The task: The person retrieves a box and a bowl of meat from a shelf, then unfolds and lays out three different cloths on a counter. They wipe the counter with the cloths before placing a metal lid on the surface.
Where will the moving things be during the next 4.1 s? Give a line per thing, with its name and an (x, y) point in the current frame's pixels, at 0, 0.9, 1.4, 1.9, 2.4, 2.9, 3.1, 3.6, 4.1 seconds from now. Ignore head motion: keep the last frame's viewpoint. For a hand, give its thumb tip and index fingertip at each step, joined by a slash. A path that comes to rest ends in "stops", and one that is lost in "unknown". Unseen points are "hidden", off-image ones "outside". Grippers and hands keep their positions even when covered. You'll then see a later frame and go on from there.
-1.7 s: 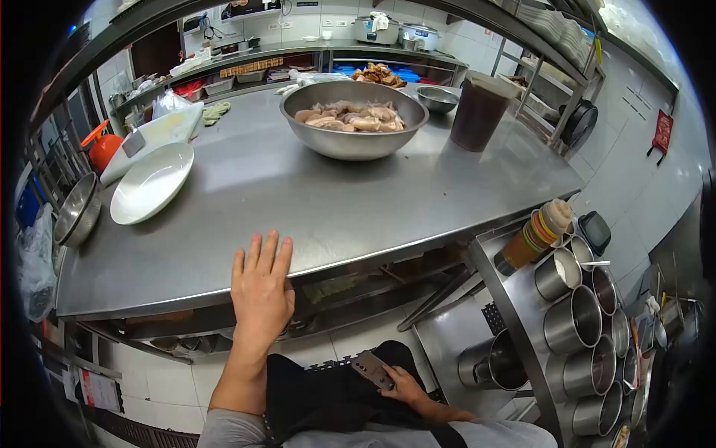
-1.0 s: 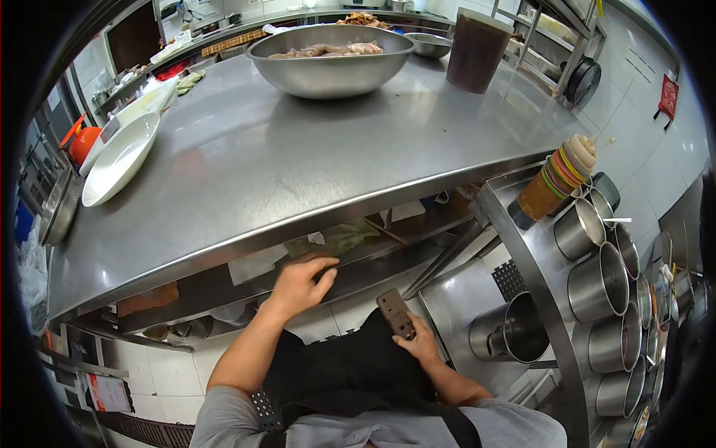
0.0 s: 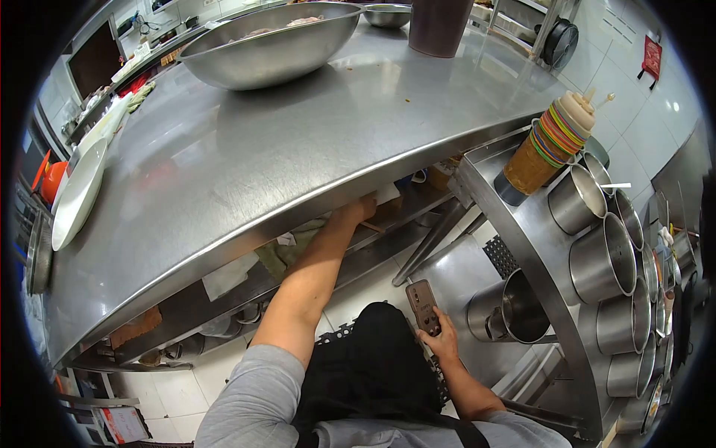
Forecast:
brown smartphone: (424, 308) (384, 202) (370, 192) (380, 211) (385, 210) (372, 215) hidden hidden hidden
white paper towel: (386, 194) (364, 205) (370, 197) (376, 190) (378, 186) (364, 198) stops
left hand: (374, 199)/(372, 188) (355, 176)/(353, 167) (352, 180)/(350, 169) (358, 198)/(351, 185) (370, 198)/(364, 189) (297, 259)/(292, 247) (274, 263)/(260, 250) (275, 280)/(257, 258) (274, 273)/(258, 256)
right hand: (419, 332)/(436, 308) (380, 220)/(399, 197) (359, 194)/(373, 173) (381, 219)/(386, 204) (369, 234)/(373, 229) (363, 234)/(368, 227) (338, 249)/(335, 242) (323, 258)/(322, 253) (330, 251)/(328, 246)

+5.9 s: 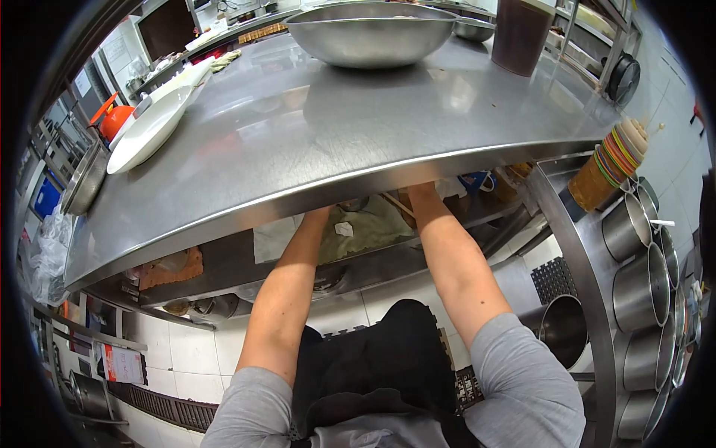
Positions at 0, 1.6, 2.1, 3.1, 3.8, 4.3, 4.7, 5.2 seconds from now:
green cloth: (365, 230) (365, 230) (365, 230) (369, 228) (371, 222) (363, 224) (345, 223) (356, 228)
clear bottle of amber liquid: hidden hidden (374, 210) (439, 227) (495, 304) (499, 286) stops
left hand: (341, 175)/(331, 165) (359, 179)/(349, 163) (387, 193)/(369, 169) (342, 212)/(344, 194) (337, 233)/(333, 216) (322, 217)/(317, 215) (297, 208)/(297, 201) (365, 206)/(363, 194)

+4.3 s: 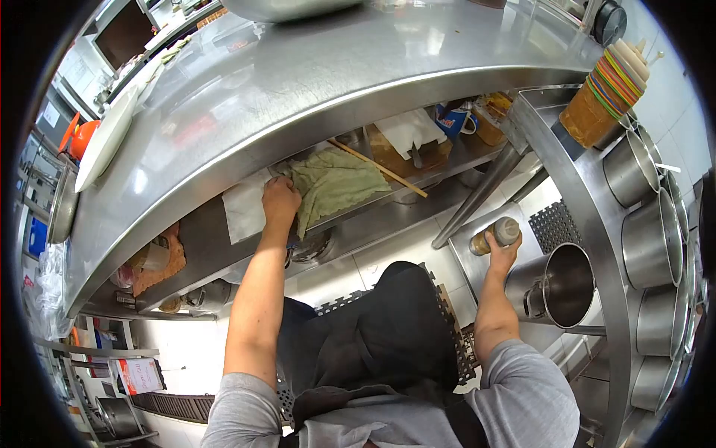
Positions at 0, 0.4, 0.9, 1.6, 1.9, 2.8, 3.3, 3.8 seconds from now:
green cloth: (333, 185) (314, 187) (324, 190) (311, 192) stops
long wooden stick: (378, 167) (378, 167) (369, 158) (388, 178) (422, 176) (392, 168) (385, 161) (385, 161)
steel thermos with dark lid: hidden hidden hidden hidden hidden (366, 150) (422, 172) (500, 264)
left hand: (291, 184)/(286, 183) (265, 179)/(265, 172) (336, 165)/(334, 153) (352, 133)/(342, 117) (341, 133)/(332, 117) (357, 126)/(348, 109) (412, 220)/(388, 168) (394, 197)/(381, 175)
right hand: (488, 235)/(517, 232) (433, 251)/(439, 242) (389, 168)/(395, 167) (425, 208)/(424, 201) (446, 217)/(446, 207) (393, 144)/(398, 132) (401, 196)/(428, 161) (487, 260)/(517, 257)

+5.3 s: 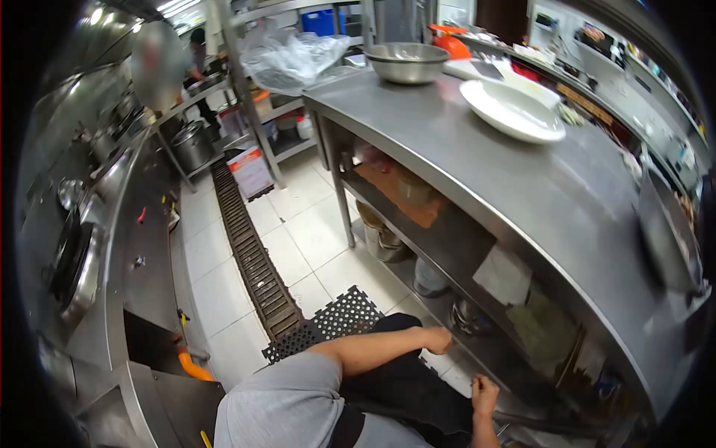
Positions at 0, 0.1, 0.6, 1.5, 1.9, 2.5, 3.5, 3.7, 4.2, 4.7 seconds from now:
left hand: (439, 352)/(442, 347) (427, 328)/(426, 326) (297, 373)/(296, 370) outside outside outside (188, 369)/(193, 370) (199, 356)/(197, 361) (351, 267)/(361, 260) (428, 303)/(427, 302)
right hand: (478, 380)/(477, 379) (465, 375)/(466, 371) (485, 397)/(488, 394) (474, 311)/(471, 304) (495, 304)/(492, 296) (146, 308)/(152, 307) (382, 244)/(386, 245) (492, 346)/(491, 345) outside (318, 405)/(328, 412)

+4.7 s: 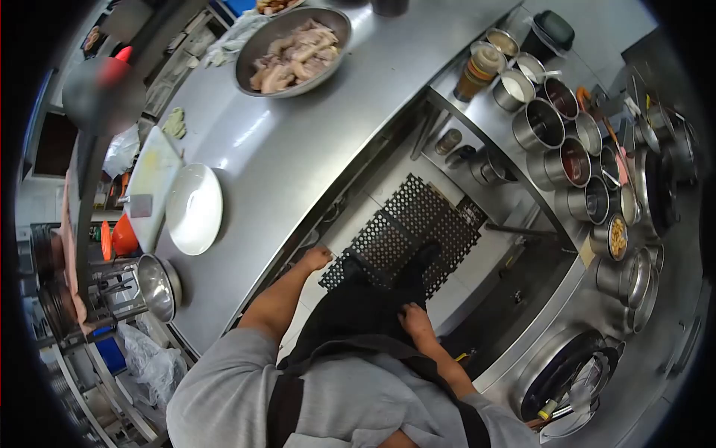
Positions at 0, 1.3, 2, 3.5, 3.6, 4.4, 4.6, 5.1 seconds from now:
wide-rimmed steel basin: hidden hidden (388, 153) (425, 187) (453, 218) (484, 223) (499, 212) (465, 195)
flat teal and gold Nono's package: hidden hidden (393, 139) (418, 214) (424, 184) (273, 185) (251, 141) (244, 123)
bundle of pink, rust and beige cloths: hidden hidden hidden hidden hidden (489, 216) (502, 205) (461, 192)
left hand: (330, 261)/(328, 258) (372, 140)/(375, 139) (384, 172)/(388, 172) (385, 211)/(390, 208) (385, 194)/(391, 187) (270, 213)/(267, 208) (252, 164)/(249, 163) (239, 170)/(231, 173)
right hand: (400, 316)/(404, 309) (446, 222)/(451, 220) (410, 163)/(412, 166) (464, 190)/(456, 190) (473, 197)/(466, 200) (534, 234)/(536, 231) (549, 235)/(550, 229) (517, 230)/(518, 218)

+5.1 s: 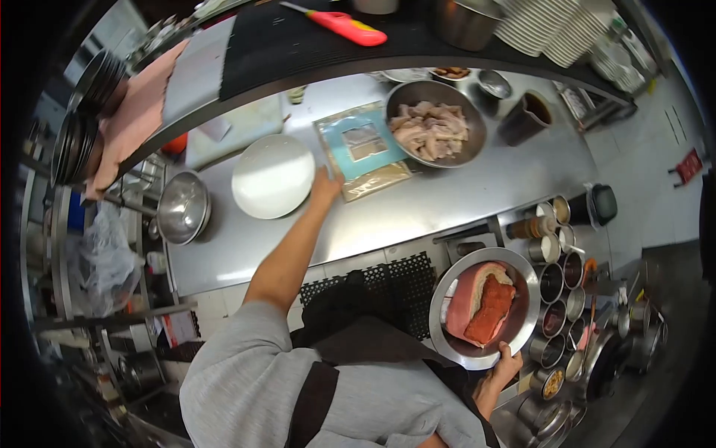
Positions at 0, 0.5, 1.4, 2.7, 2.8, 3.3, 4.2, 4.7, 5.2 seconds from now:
wide-rimmed steel basin: (484, 308) (446, 272) (362, 228) (434, 259) (442, 260) (452, 306) (430, 268) (438, 223) (452, 263)
bundle of pink, rust and beige cloths: (481, 304) (442, 267) (367, 227) (317, 206) (321, 213) (314, 204) stops
white plate: (273, 176) (269, 172) (243, 176) (243, 176) (243, 176) (243, 176) (243, 176) hidden hidden
left hand: (336, 179)/(324, 174) (262, 206)/(261, 200) (327, 215)/(320, 200) (303, 204)/(308, 167) (309, 209)/(307, 180) (388, 274)/(383, 258) (407, 270)/(405, 269) (413, 226)/(414, 228) (420, 267)/(425, 250)
right hand: (503, 344)/(506, 338) (475, 304)/(478, 299) (406, 258)/(402, 262) (461, 299)/(461, 291) (466, 304)/(465, 296) (461, 342)/(456, 342) (433, 327)/(437, 326) (431, 305)/(434, 302) (430, 293)/(432, 290)

